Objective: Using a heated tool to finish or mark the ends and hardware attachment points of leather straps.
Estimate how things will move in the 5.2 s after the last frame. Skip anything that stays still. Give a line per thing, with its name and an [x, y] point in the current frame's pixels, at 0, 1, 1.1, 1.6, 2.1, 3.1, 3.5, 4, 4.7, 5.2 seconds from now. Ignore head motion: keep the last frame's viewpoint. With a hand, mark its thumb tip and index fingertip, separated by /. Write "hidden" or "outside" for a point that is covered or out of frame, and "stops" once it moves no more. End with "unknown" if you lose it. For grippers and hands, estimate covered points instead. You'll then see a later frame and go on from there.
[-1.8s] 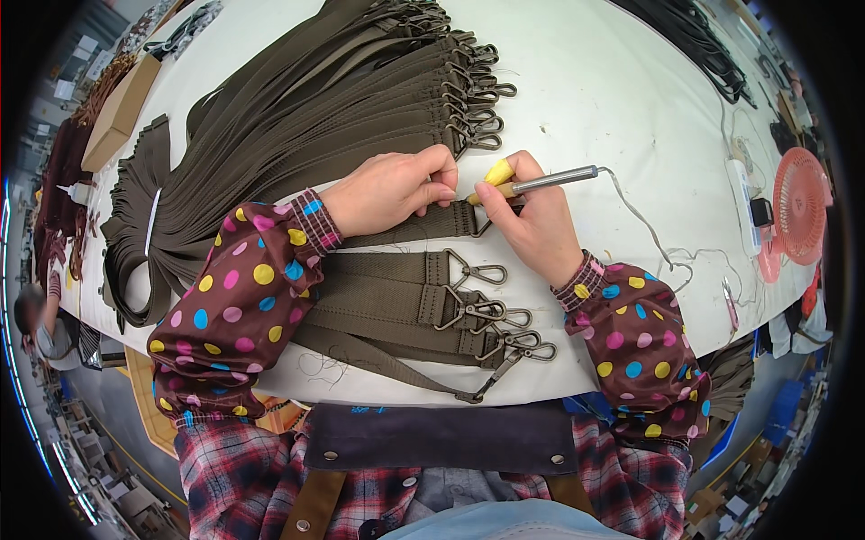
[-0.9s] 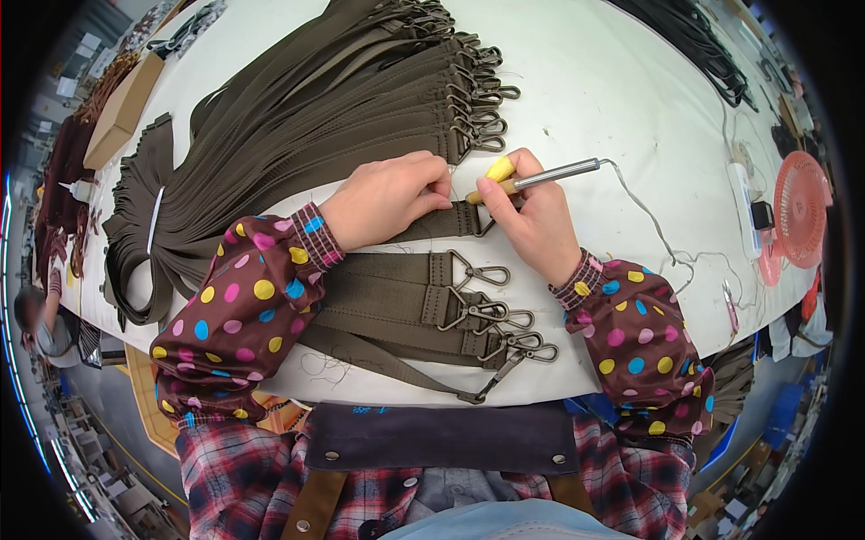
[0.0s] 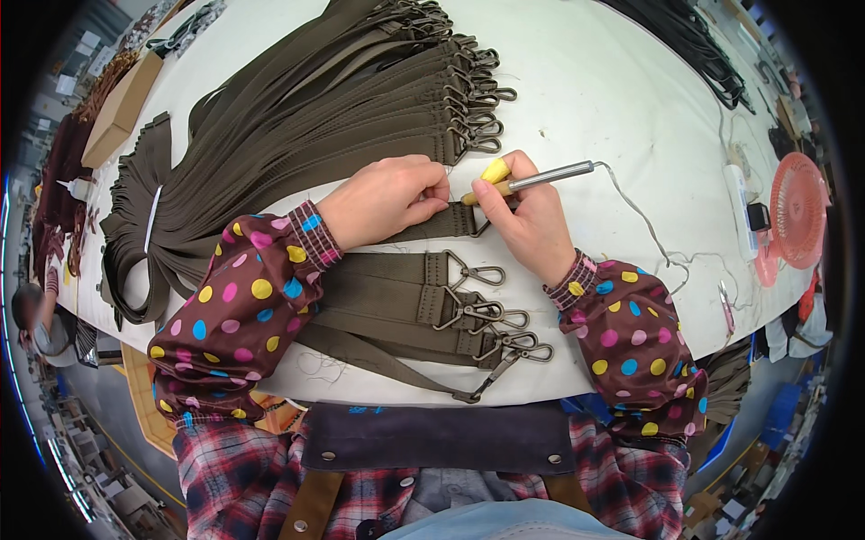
corded heated tool with silver handle: [539, 178] [533, 181] [533, 182] [569, 190] [550, 196] [537, 201] [545, 183] [541, 182] [550, 188] [544, 193]
olive strap with metal snap hook: [424, 227] [424, 227] [424, 227] [438, 212] [430, 218] [435, 224] stops
right hand: [475, 186]/[493, 184] [469, 188]/[490, 184] [470, 188]/[490, 184] [499, 182]/[513, 180] [481, 204]/[494, 198] [471, 214]/[489, 204] [481, 185]/[499, 185] [479, 186]/[497, 184] [484, 199]/[499, 198] [479, 206]/[497, 203]

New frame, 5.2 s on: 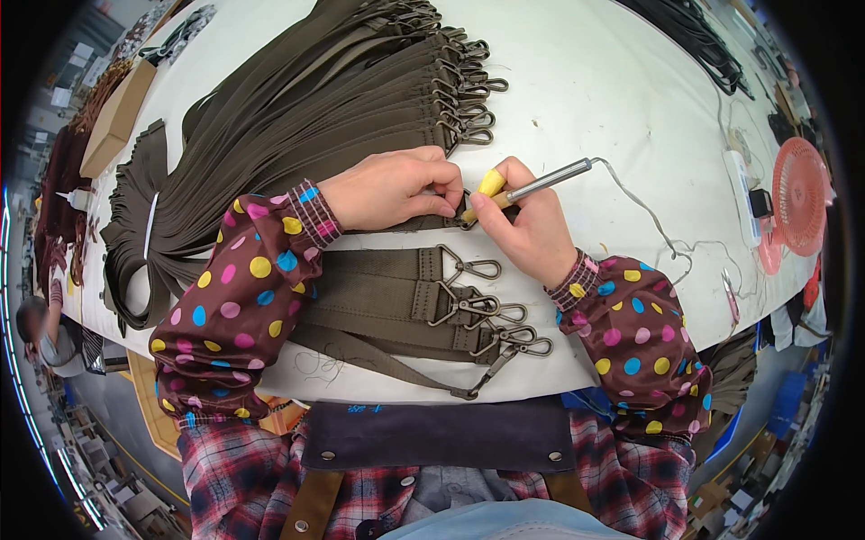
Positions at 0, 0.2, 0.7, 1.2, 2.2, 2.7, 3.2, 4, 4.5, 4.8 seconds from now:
corded heated tool with silver handle: [538, 184] [537, 185] [540, 182] [543, 176] [537, 176] [539, 207] [538, 203] [540, 202] [537, 169] [531, 172]
olive strap with metal snap hook: [426, 221] [426, 221] [424, 219] [421, 216] [418, 218] [428, 246] [420, 271] stops
olive strap with metal snap hook: hidden hidden hidden hidden [391, 140] [391, 140] [418, 185] [430, 209] stops
left hand: [450, 213]/[445, 205] [449, 212]/[444, 204] [444, 207]/[441, 196] [444, 188]/[435, 183] [444, 192]/[433, 178] [447, 269]/[428, 228] [427, 214]/[419, 182] [437, 225]/[447, 203] [436, 205]/[425, 197] [434, 204]/[426, 197]
right hand: [471, 200]/[490, 196] [471, 200]/[491, 196] [473, 197]/[490, 191] [474, 181]/[491, 180] [473, 181]/[484, 169] [487, 188]/[478, 184] [498, 181]/[499, 166] [496, 179]/[496, 158] [465, 185]/[479, 188] [461, 189]/[483, 187]

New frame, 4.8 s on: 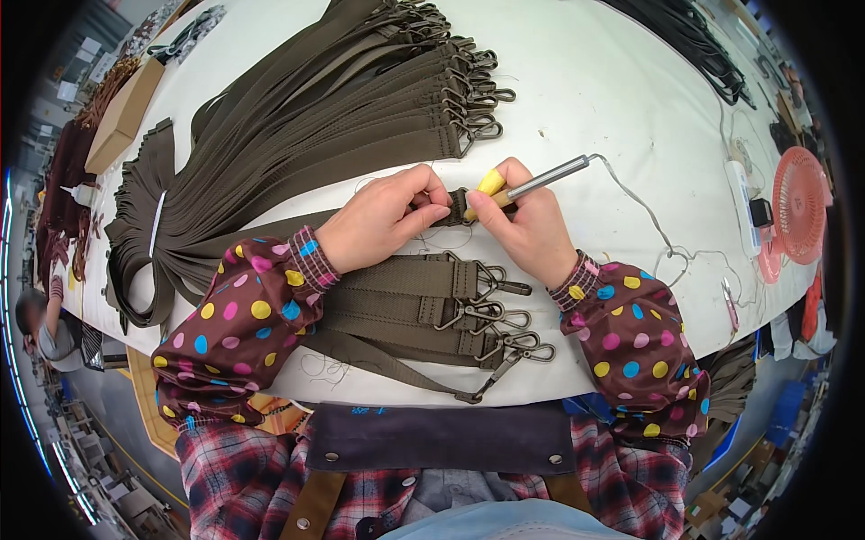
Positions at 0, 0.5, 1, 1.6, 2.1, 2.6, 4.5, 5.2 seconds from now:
left hand: [443, 211]/[435, 204] [444, 211]/[436, 204] [423, 225]/[437, 207] [446, 216]/[444, 206] [446, 213]/[445, 204] [446, 184]/[435, 180] [436, 197]/[427, 184] [444, 181]/[428, 181]
right hand: [470, 197]/[491, 195] [469, 199]/[491, 197] [470, 196]/[489, 195] [464, 200]/[488, 197] [461, 201]/[487, 197] [472, 181]/[488, 180] [466, 176]/[484, 176] [463, 180]/[482, 179]

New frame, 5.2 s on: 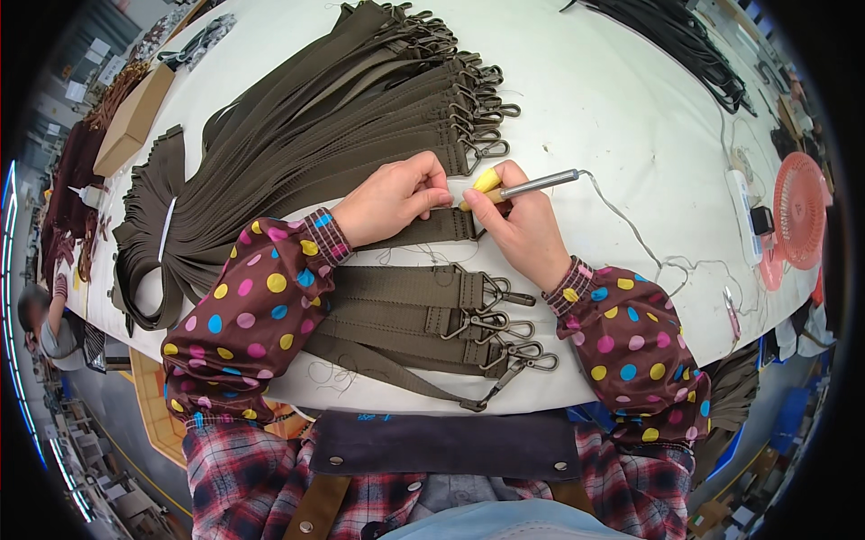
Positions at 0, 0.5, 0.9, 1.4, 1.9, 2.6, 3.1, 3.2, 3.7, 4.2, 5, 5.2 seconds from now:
corded heated tool with silver handle: [527, 186] [528, 187] [564, 200] [543, 206] [536, 211] [533, 212] [541, 203] [541, 203] [538, 204] [546, 203] [548, 201] [535, 196]
olive strap with metal snap hook: [428, 228] [428, 227] [436, 219] [436, 232] [443, 241] [442, 242] [433, 243] [434, 243] [433, 243] [436, 241] stops
left hand: [449, 194]/[434, 195] [448, 195]/[431, 189] [428, 233]/[420, 212] [442, 250]/[433, 234] [443, 228]/[429, 227] [441, 227]/[429, 224] [455, 240]/[452, 226] [457, 237]/[452, 224] [456, 235]/[454, 222] [456, 228]/[450, 218] [456, 210]/[447, 204] [454, 207]/[443, 204]
right hand: [467, 194]/[487, 193] [467, 194]/[485, 192] [494, 190]/[508, 189] [478, 215]/[492, 212] [471, 225]/[486, 220] [470, 226]/[488, 220] [478, 217]/[495, 217] [477, 217]/[495, 217] [477, 216]/[496, 216] [482, 213]/[499, 213] [482, 206]/[500, 208] [473, 202]/[493, 201]

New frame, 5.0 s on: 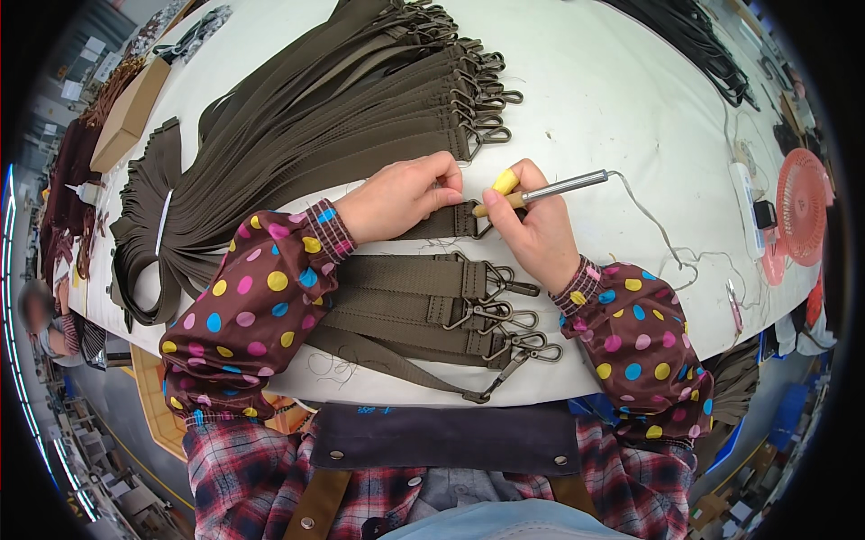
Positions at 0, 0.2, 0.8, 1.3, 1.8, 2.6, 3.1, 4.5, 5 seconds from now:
corded heated tool with silver handle: [551, 189] [538, 184] [535, 185] [564, 181] [569, 182] [538, 218] [553, 192] [547, 227] [534, 238]
olive strap with metal snap hook: [432, 224] [433, 223] [433, 224] [443, 227] [445, 219] [447, 236] [435, 237] [440, 226] [436, 227]
left hand: [458, 197]/[449, 191] [455, 195]/[445, 191] [456, 195]/[444, 189] [464, 199]/[451, 194] [467, 223]/[445, 200] [472, 215]/[456, 208] [462, 197]/[449, 201] [463, 229]/[446, 201] [457, 206]/[446, 198]
right hand: [484, 193]/[503, 196] [475, 189]/[496, 188] [473, 190]/[495, 189] [499, 177]/[517, 180] [508, 169]/[515, 167] [504, 191]/[503, 167] [491, 199]/[503, 198] [497, 208]/[505, 196] [507, 233]/[506, 211]

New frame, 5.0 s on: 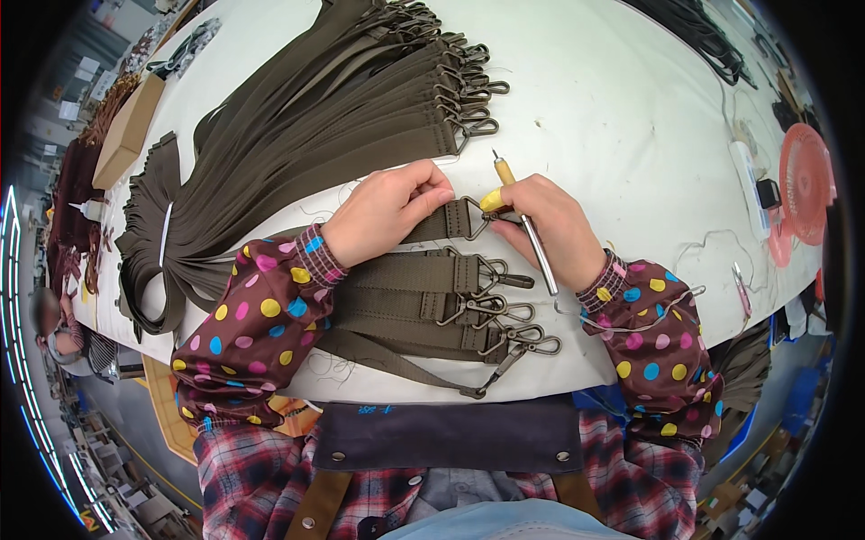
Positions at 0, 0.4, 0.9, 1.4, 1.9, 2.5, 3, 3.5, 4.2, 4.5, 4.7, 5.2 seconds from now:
corded heated tool with silver handle: [528, 229] [525, 229] [558, 234] [553, 210] [554, 218] [563, 204] [546, 185] [543, 186] stops
olive strap with metal snap hook: [430, 224] [429, 216] [441, 271] [429, 270] stops
olive strap with metal snap hook: [409, 144] [409, 144] [409, 144] [432, 194] [451, 213] [445, 221] [451, 220] [452, 221] [434, 226] stops
left hand: [449, 201]/[438, 194] [447, 231]/[453, 199] [443, 301]/[446, 290] [435, 212]/[429, 177] [472, 236]/[464, 193] [463, 205]/[449, 197] [447, 201]/[438, 200] [450, 202]/[439, 201] [445, 224]/[451, 210] [451, 221]/[450, 211] [451, 219]/[452, 209] [456, 209]/[451, 201]
right hand: [501, 226]/[498, 203] [502, 228]/[497, 205] [506, 246]/[511, 225] [515, 196]/[520, 180] [522, 188]/[512, 170] [514, 184]/[505, 177] [480, 204]/[503, 194] [483, 204]/[500, 200] [477, 206]/[497, 197] stops

